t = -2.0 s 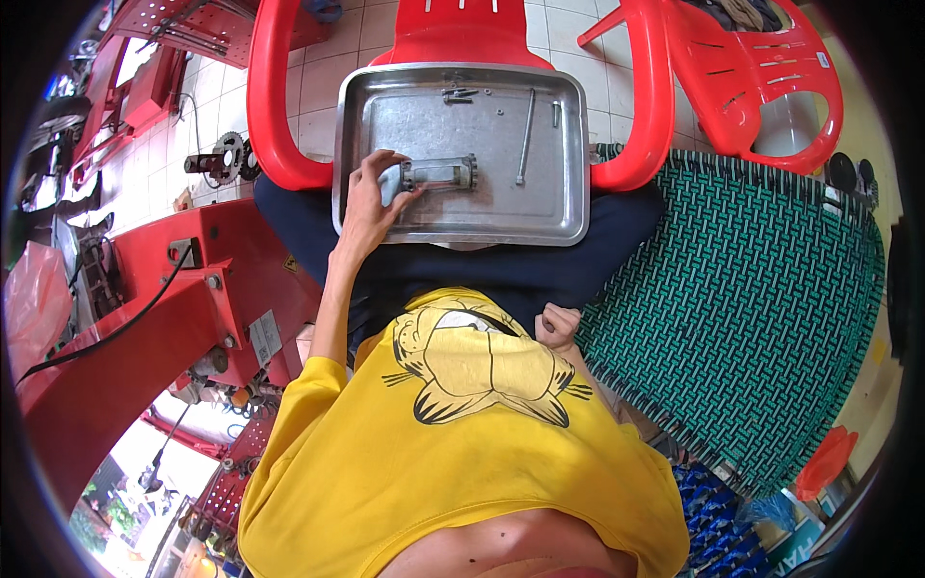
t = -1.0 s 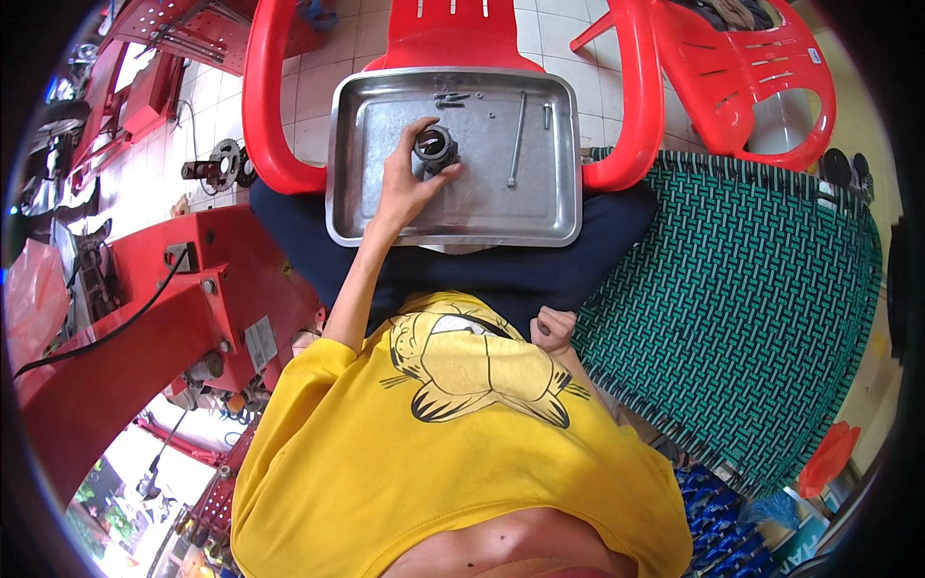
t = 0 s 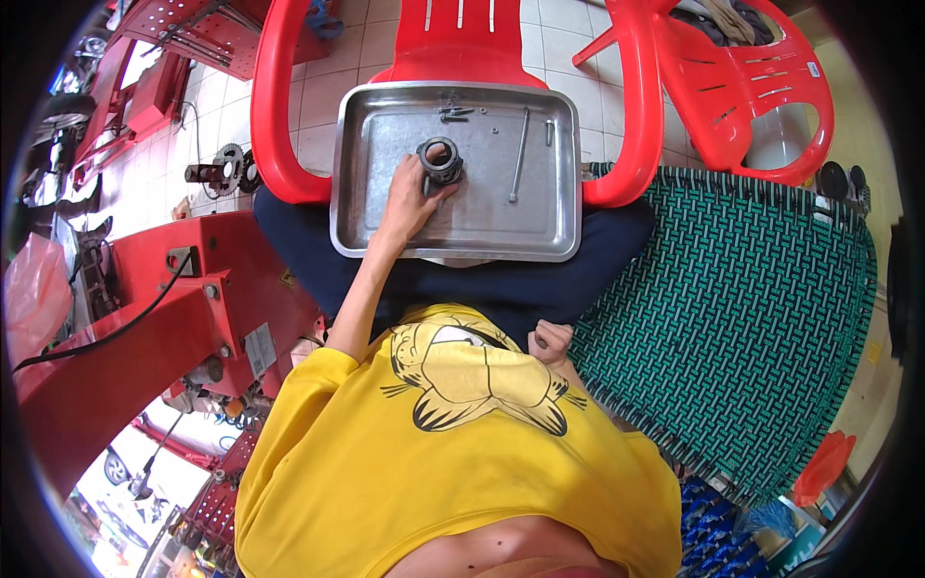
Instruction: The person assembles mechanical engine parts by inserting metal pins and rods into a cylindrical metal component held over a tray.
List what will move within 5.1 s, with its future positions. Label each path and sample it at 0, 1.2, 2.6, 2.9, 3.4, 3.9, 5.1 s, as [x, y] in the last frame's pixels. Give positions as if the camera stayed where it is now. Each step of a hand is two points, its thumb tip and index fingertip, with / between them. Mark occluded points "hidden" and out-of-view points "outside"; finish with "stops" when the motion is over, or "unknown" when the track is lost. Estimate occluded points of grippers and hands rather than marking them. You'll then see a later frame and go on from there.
cylindrical metal engine component: [439, 163] [454, 159] [434, 155] [435, 158] [440, 157] [463, 155] [501, 152]
left hand: [454, 188]/[442, 151] [457, 184]/[443, 153] [447, 171]/[425, 181] [447, 173]/[426, 182] [458, 177]/[431, 184] [471, 188]/[441, 181] [469, 198]/[459, 182]

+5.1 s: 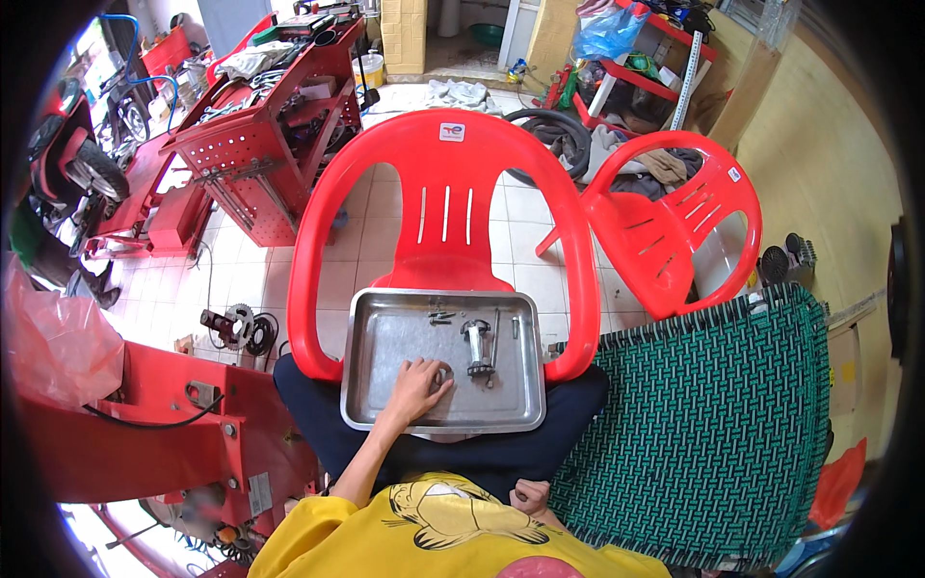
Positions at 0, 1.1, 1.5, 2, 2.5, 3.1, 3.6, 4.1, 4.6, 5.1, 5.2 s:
left hand: [453, 385]/[445, 372] [371, 418]/[353, 412] [349, 499]/[334, 494] [334, 484]/[341, 479] [348, 445]/[317, 443] [346, 447]/[313, 442] stops
right hand: [514, 489]/[526, 496] [533, 472]/[544, 482] [520, 485]/[527, 474] [518, 509]/[532, 492] [497, 487]/[491, 493] [499, 485]/[539, 472] [498, 485]/[534, 468] [502, 483]/[532, 468] [506, 480]/[531, 468] [506, 477]/[526, 471] [505, 481]/[524, 473]

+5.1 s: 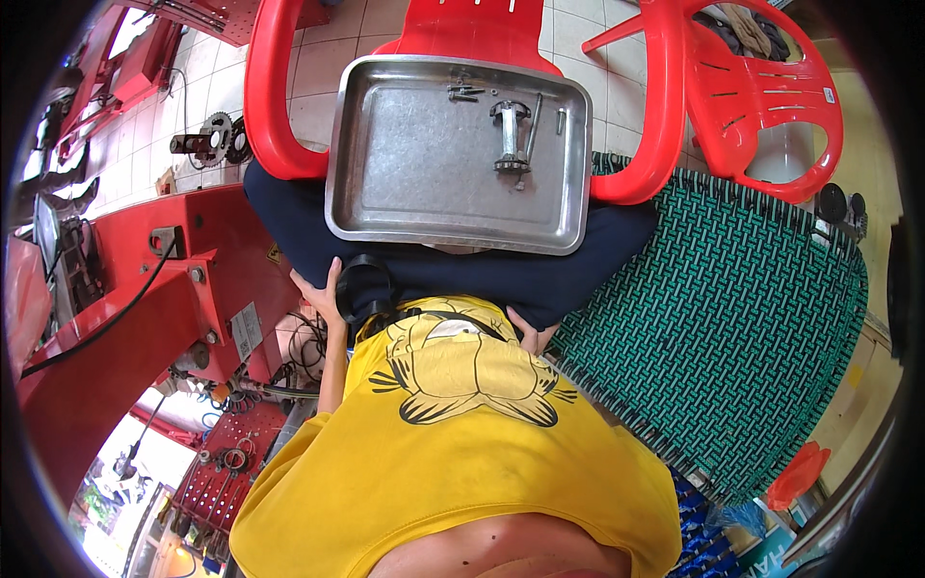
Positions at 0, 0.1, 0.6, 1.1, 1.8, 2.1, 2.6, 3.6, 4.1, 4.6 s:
cylindrical metal engine component: [510, 137] [510, 137] [510, 137] [510, 137] [512, 134] [505, 131] [495, 147] [489, 168] [497, 174] [504, 172]
short silver bolt: [559, 121] [559, 121] [559, 121] [561, 112] [552, 148] [548, 145] [547, 152] [538, 151] [531, 153] [537, 149]
left hand: [340, 262]/[297, 258] [339, 261]/[296, 258] [401, 186]/[378, 167] [460, 180]/[447, 151] [536, 170]/[488, 140] [522, 164]/[486, 148] [496, 181]/[472, 174] [484, 191]/[460, 184] [477, 202]/[471, 193] [485, 194]/[472, 186]
right hand: [518, 301]/[539, 294] [517, 305]/[536, 296] [553, 210]/[558, 199] [552, 117]/[571, 106] [550, 148]/[557, 143] [546, 147]/[552, 143] [541, 149]/[549, 146] stops

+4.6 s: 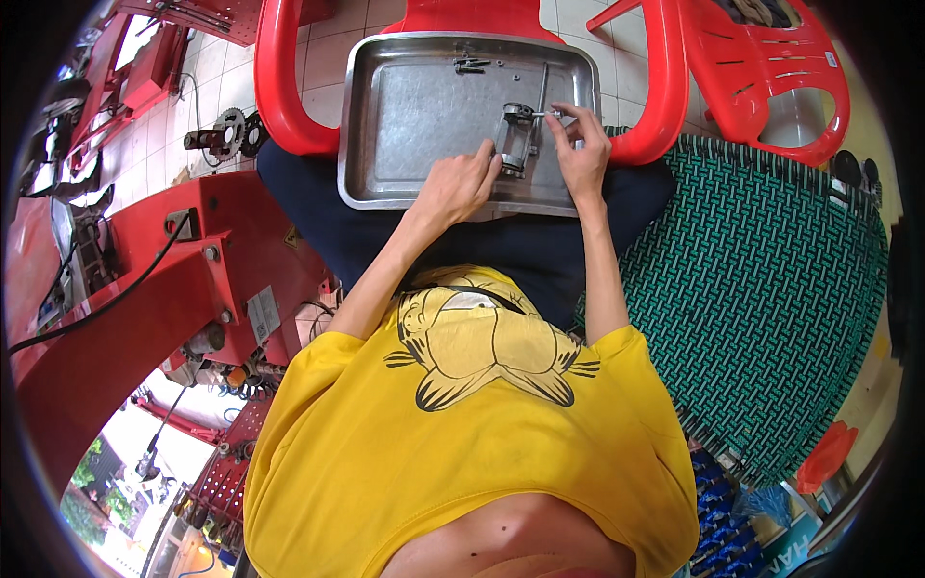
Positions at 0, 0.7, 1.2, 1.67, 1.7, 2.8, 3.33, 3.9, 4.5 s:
short silver bolt: [546, 114] [528, 104] [530, 107] [536, 107] [535, 107] [534, 110] [534, 113] stops
right hand: [548, 117]/[555, 107] [535, 107]/[536, 94] [526, 112]/[530, 98] [528, 108]/[530, 98] [527, 108]/[530, 98] [518, 110]/[542, 111] [525, 128]/[537, 104] [526, 123]/[539, 107] [521, 126]/[526, 115]

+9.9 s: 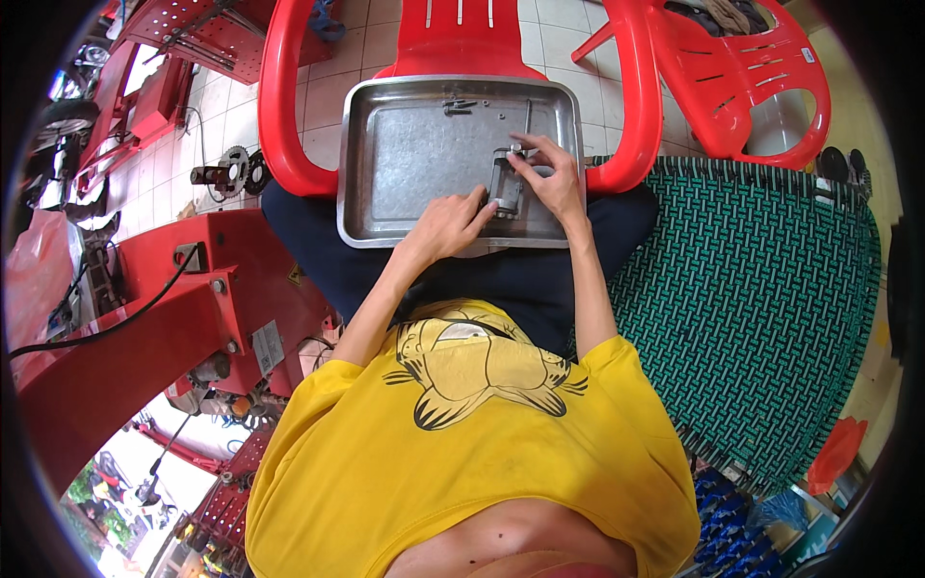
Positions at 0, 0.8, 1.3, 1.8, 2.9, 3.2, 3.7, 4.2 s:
cylindrical metal engine component: [506, 184] [509, 185] [503, 186] [459, 188] [463, 215] [467, 215] stops
short silver bolt: [516, 150] [521, 153] [512, 154] [462, 151] [474, 181] [480, 181] [476, 180] [469, 179]
left hand: [495, 207]/[477, 201] [496, 208]/[478, 204] [492, 211]/[473, 207] [470, 195]/[442, 157] [476, 239]/[451, 180] [461, 208]/[451, 188] [468, 202]/[460, 193] [465, 198]/[457, 200]
right hand: [510, 159]/[520, 149] [511, 162]/[523, 153] [499, 161]/[507, 152] [455, 158]/[467, 153] [465, 188]/[473, 180] [465, 187]/[477, 177] [466, 185]/[478, 175] [467, 186]/[472, 170]

